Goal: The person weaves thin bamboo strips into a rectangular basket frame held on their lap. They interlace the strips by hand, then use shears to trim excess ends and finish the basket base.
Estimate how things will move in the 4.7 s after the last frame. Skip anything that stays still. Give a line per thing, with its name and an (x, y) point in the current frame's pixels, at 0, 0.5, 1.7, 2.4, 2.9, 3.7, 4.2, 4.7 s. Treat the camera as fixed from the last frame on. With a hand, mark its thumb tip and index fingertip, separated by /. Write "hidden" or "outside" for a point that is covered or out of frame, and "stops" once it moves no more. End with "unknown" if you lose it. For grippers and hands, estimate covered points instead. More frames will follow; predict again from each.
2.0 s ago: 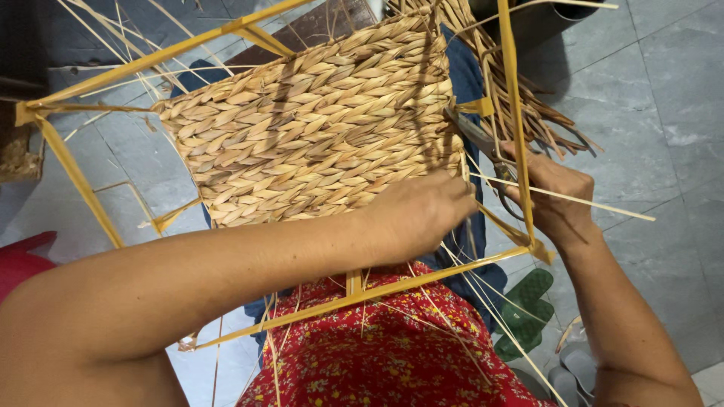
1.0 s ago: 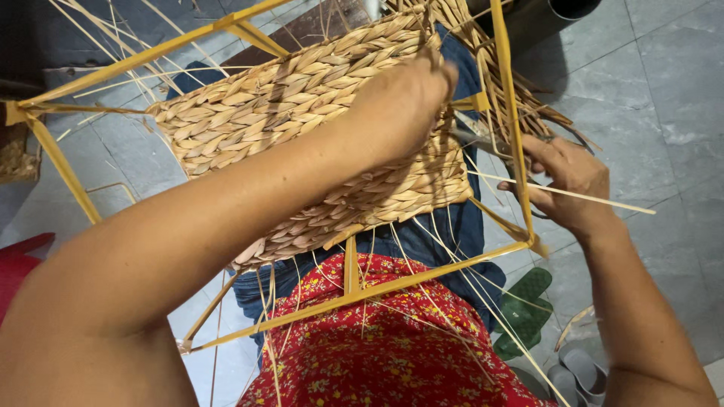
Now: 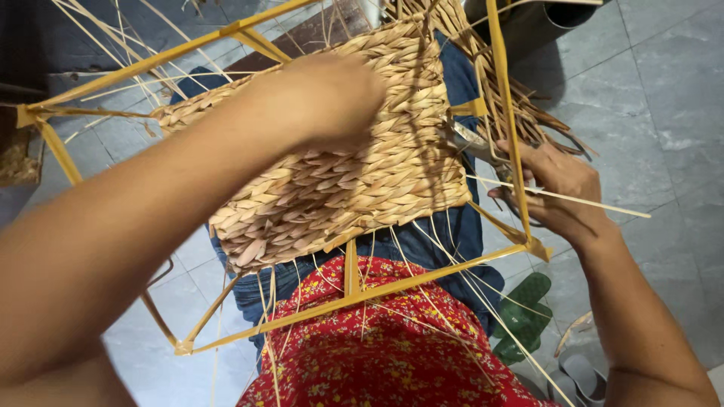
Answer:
metal shears: (498, 161) (561, 153) (554, 170) (460, 159) (451, 162) (449, 133) (439, 122) (431, 117)
left hand: (354, 114)/(361, 98) (397, 104)/(393, 85) (291, 195)/(286, 188) (339, 66)/(343, 50) (337, 50)/(342, 30) (339, 60)/(346, 32) (354, 55)/(357, 40) (371, 50)/(383, 32)
right hand: (495, 191)/(502, 146) (557, 177)/(555, 130) (553, 189)/(541, 139) (474, 198)/(472, 144) (451, 197)/(445, 135) (455, 182)/(461, 122) (449, 169)/(448, 111) (437, 162)/(439, 103)

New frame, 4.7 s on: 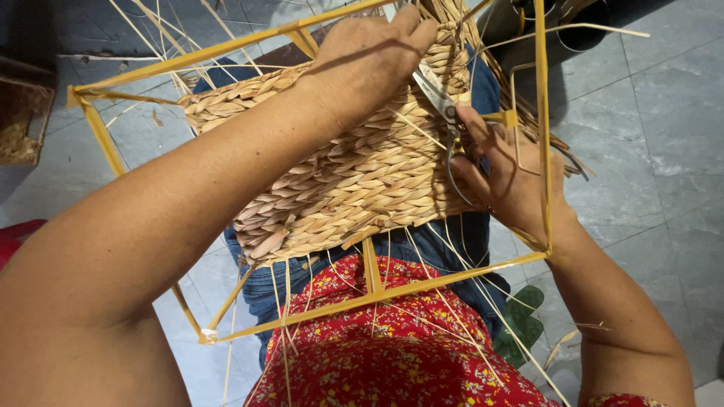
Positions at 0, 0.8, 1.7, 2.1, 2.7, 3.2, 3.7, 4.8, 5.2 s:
woven basket base with yellow frame: (342, 141) (340, 141) (342, 144) (338, 150) (345, 157) (346, 156) (344, 153) (329, 149) (332, 146)
metal shears: (454, 119) (449, 115) (446, 115) (444, 132) (442, 123) (430, 121) (426, 120) (517, 146) (541, 162)
left hand: (398, 50)/(412, 34) (384, 42)/(392, 30) (393, 39)/(398, 29) (376, 65)/(387, 45) (383, 26)/(384, 23) (378, 49)/(382, 42) (389, 42)/(393, 19) (69, 148)/(74, 137) (68, 214)/(15, 184)
right hand: (455, 163)/(463, 105) (455, 162)/(458, 105) (452, 161)/(455, 104) (454, 169)/(453, 112) (449, 168)/(451, 107) (440, 170)/(438, 108) (430, 165)/(432, 105) (520, 179)/(523, 134) (549, 193)/(546, 156)

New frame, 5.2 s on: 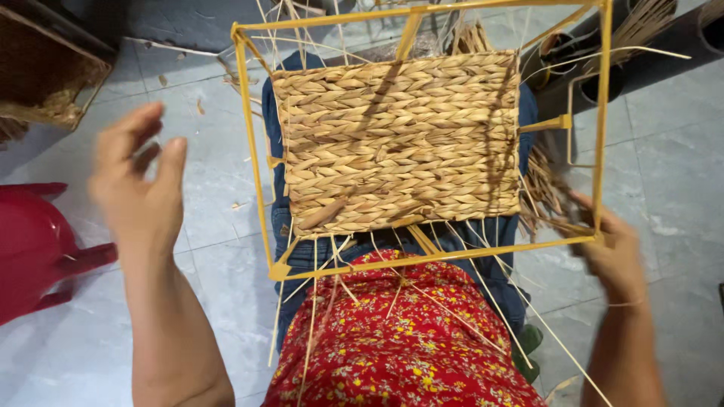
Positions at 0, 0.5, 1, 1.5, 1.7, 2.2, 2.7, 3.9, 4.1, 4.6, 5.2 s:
metal shears: (571, 203) (688, 213) (535, 172) (480, 170) (477, 170) (477, 182) (423, 123) (375, 119) (378, 118) (427, 133) (515, 116)
left hand: (183, 144)/(157, 107) (396, 360)/(429, 348) (382, 144)/(393, 139) (413, 147)/(414, 148) (417, 146)/(415, 147) (416, 126)/(412, 129) (169, 24)/(182, 35) (340, 89)/(336, 83) (337, 89)/(336, 86) (332, 97)/(327, 96) (223, 31)/(212, 6)
right hand: (575, 232)/(577, 199) (677, 217)/(673, 186) (560, 217)/(554, 160) (514, 213)/(501, 156) (507, 212)/(496, 156) (499, 217)/(489, 166) (453, 165)/(434, 115) (399, 165)/(382, 118) (405, 158)/(381, 114) (440, 177)/(435, 120) (512, 186)/(508, 116)

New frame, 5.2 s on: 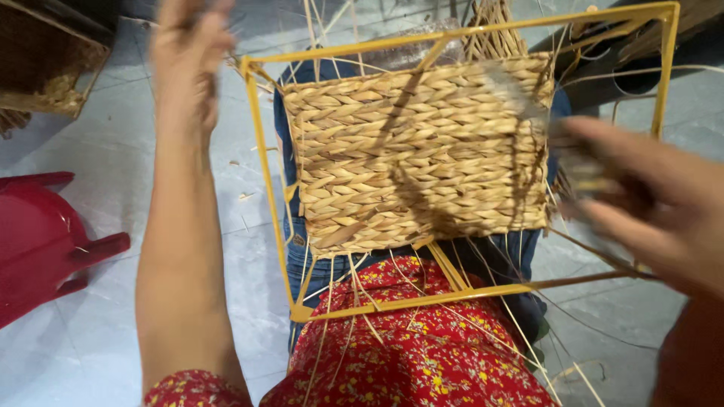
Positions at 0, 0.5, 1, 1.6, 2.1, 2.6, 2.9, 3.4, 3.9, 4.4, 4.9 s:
woven basket base with yellow frame: (421, 156) (421, 156) (426, 171) (417, 162) (426, 164) (428, 153) (430, 158) stops
metal shears: (554, 136) (719, 264) (598, 309) (512, 229) (427, 239) (428, 231) (415, 236) (403, 234) (401, 231) (397, 230) (380, 233)
left hand: (222, 29)/outside (187, 163)/(202, 166) (274, 205)/(292, 190) (315, 247)/(321, 235) (320, 249)/(318, 243) (352, 260)/(352, 242) (346, 251)/(348, 235) (346, 248)/(348, 235) (336, 237)/(331, 237) (330, 229)/(338, 219) (345, 234)/(356, 220)
right hand: (548, 212)/(546, 135) (712, 308)/(698, 267) (599, 308)/(581, 268) (529, 266)/(520, 222) (464, 260)/(429, 221) (468, 253)/(431, 214) (451, 255)/(412, 219) (441, 247)/(398, 216) (440, 246)/(395, 217) (435, 251)/(395, 213) (421, 251)/(379, 217)

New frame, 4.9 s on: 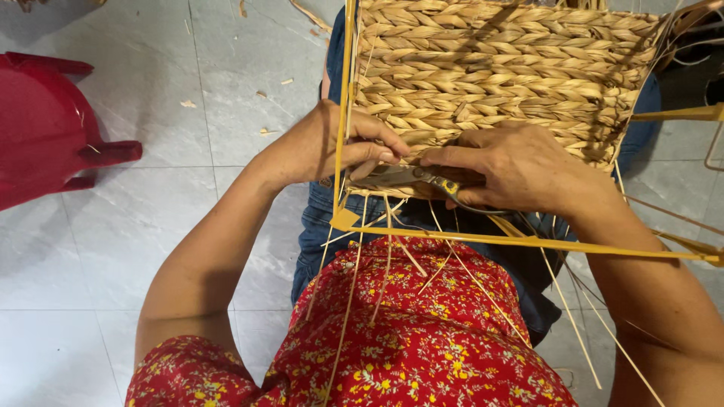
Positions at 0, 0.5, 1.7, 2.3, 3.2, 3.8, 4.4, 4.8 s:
woven basket base with yellow frame: (498, 99) (504, 98) (481, 106) (490, 106) (491, 108) (489, 106) (493, 107) hidden
metal shears: (421, 174) (417, 180) (538, 164) (459, 141) (438, 145) (428, 147) (400, 145) (537, 186)
left hand: (392, 159)/(405, 148) (392, 143)/(402, 137) (362, 195)/(363, 180) (372, 130)/(373, 115) (374, 124)/(370, 113) (341, 148)/(325, 140) (336, 135)/(327, 131) unknown
right hand: (459, 201)/(424, 156) (450, 208)/(418, 160) (532, 194)/(546, 150) (485, 173)/(469, 128) (469, 177)/(446, 132) (461, 176)/(434, 133) (433, 175)/(405, 130) (530, 213)/(542, 162)

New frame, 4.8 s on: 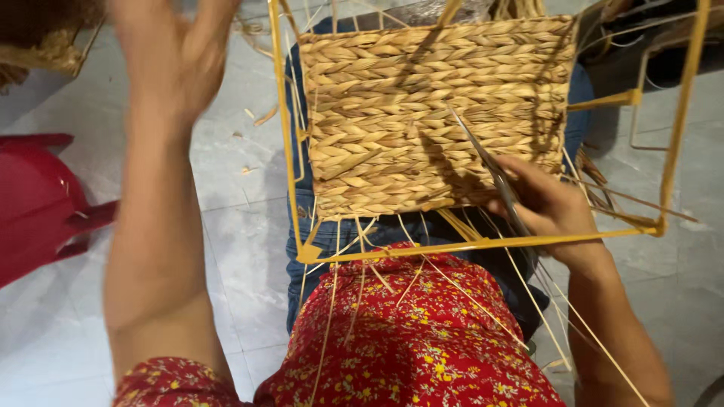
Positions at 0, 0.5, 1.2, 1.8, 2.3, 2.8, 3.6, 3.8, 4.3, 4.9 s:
woven basket base with yellow frame: hidden hidden outside (445, 62) (459, 100) (476, 116) (451, 150) (460, 144) (460, 149) (458, 149)
metal shears: (498, 179) (560, 196) (697, 78) (680, 146) outside outside (547, 219) (519, 164) (506, 143) (490, 140)
right hand: (496, 205)/(498, 156) (560, 215)/(563, 177) (613, 117)/(679, 75) (647, 163)/(668, 125) (700, 110)/outside outside (548, 250)/(550, 211) (524, 210)/(540, 160) (512, 185)/(525, 137) (499, 181)/(507, 130)

